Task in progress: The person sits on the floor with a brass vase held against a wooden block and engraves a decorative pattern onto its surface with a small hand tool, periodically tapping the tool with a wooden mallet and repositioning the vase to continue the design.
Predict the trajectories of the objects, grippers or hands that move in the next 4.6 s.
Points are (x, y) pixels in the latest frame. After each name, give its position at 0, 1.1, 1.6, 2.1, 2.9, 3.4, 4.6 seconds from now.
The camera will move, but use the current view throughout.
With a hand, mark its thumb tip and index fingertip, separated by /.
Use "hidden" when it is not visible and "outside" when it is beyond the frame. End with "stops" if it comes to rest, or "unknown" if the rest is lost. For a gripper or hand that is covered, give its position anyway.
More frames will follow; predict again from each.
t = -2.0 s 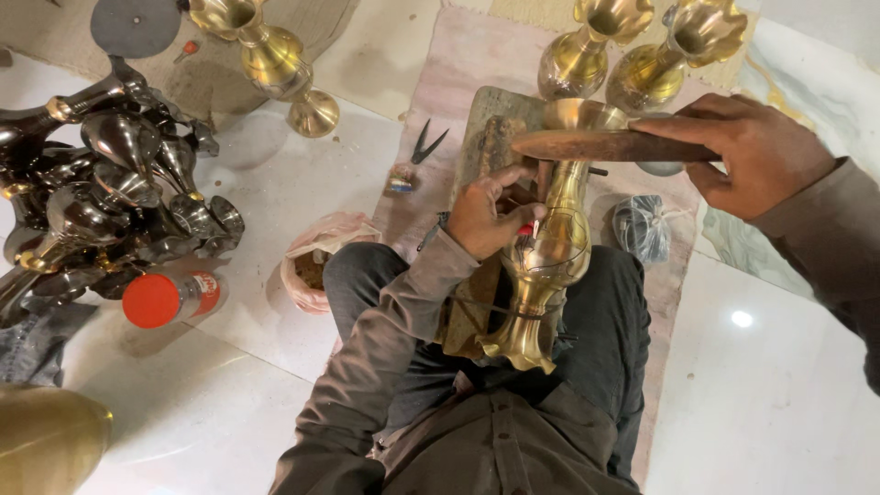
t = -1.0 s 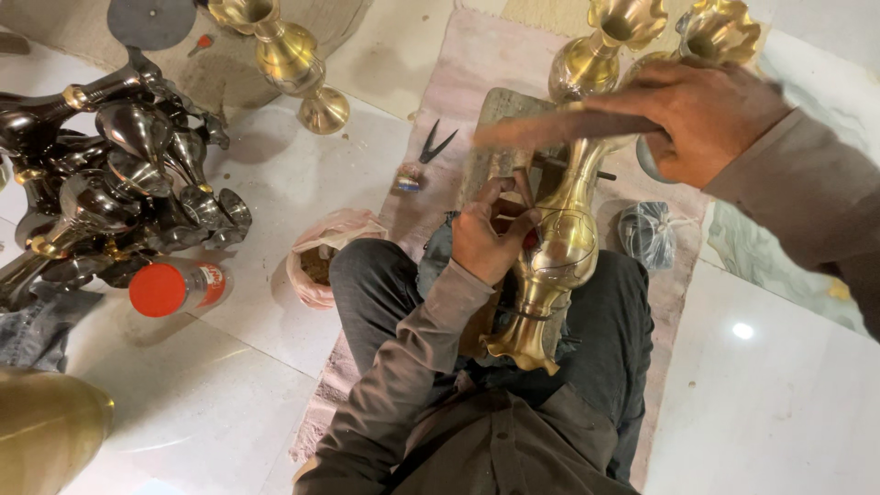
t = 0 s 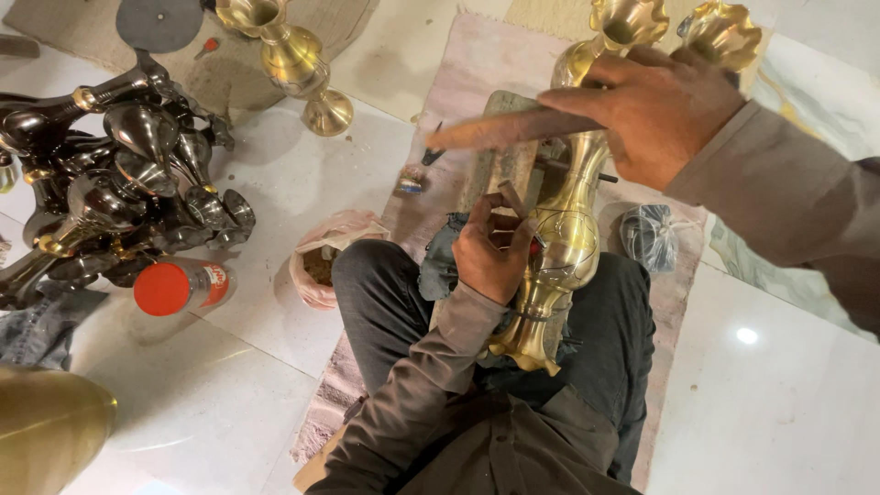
wooden mallet stick: (557, 122) (606, 131) (647, 249) (660, 258) (691, 231) (696, 226) (686, 230)
small engraving chisel: (517, 206) (522, 221) (568, 223) (580, 224) (581, 217) (581, 216) (566, 228)
left hand: (529, 222)/(510, 202) (530, 223)/(509, 210) (560, 240)/(580, 198) (565, 239)/(600, 199) (565, 238)/(594, 200) (563, 234)/(592, 196) (554, 244)/(577, 209)
right hand: (629, 130)/(559, 103) (647, 147)/(585, 118) (666, 285)/(659, 236) (695, 295)/(688, 245) (716, 270)/(728, 215) (709, 271)/(716, 214) (714, 273)/(719, 214)

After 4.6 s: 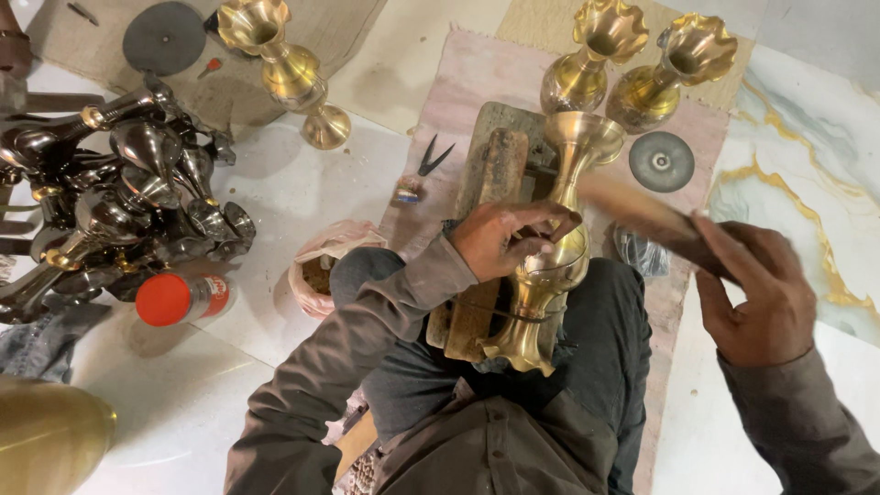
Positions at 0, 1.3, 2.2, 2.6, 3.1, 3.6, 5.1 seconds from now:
wooden mallet stick: (674, 231) (671, 237) (665, 225) (655, 234) (628, 281) (613, 292) (672, 263)
small engraving chisel: (558, 232) (530, 250) (523, 246) (512, 248) (570, 205) (609, 228) (609, 232)
left hand: (547, 248)/(568, 213) (525, 255)/(538, 234) (521, 253)/(526, 224) (521, 253)/(519, 221) (566, 226)/(581, 174) (585, 246)/(629, 212) (582, 247)/(628, 218)
right hand: (704, 272)/(704, 214) (692, 262)/(664, 214) (689, 251)/(648, 200) (692, 258)/(645, 212) (628, 330)/(645, 285) (613, 336)/(633, 292) (656, 309)/(687, 265)

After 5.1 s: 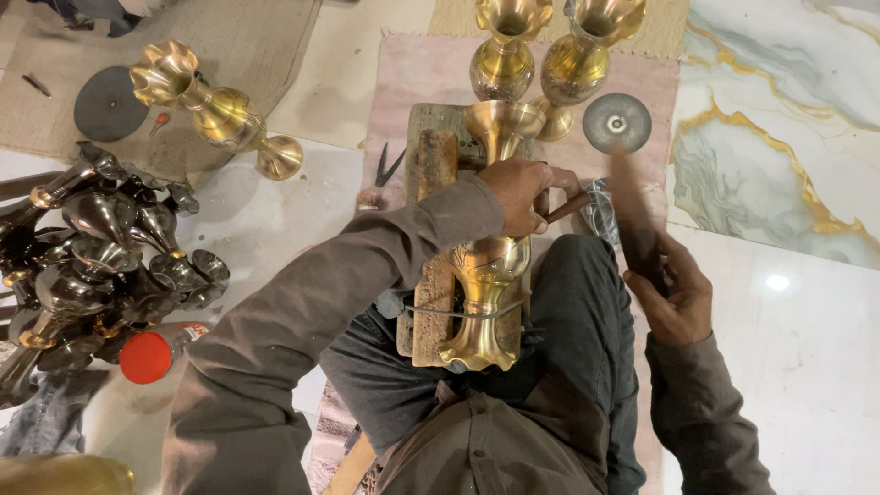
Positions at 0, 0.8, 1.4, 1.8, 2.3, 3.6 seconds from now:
wooden mallet stick: (638, 227) (629, 239) (648, 232) (651, 233) (633, 249) (643, 263)
left hand: (541, 229)/(581, 191) (541, 232)/(583, 192) (540, 233)/(580, 192) (539, 237)/(583, 192) (539, 237)/(583, 195) (542, 243)/(546, 220)
right hand: (630, 276)/(652, 226) (633, 288)/(655, 242) (636, 292)/(660, 244) (631, 294)/(657, 243) (637, 298)/(660, 248) (635, 309)/(666, 262)

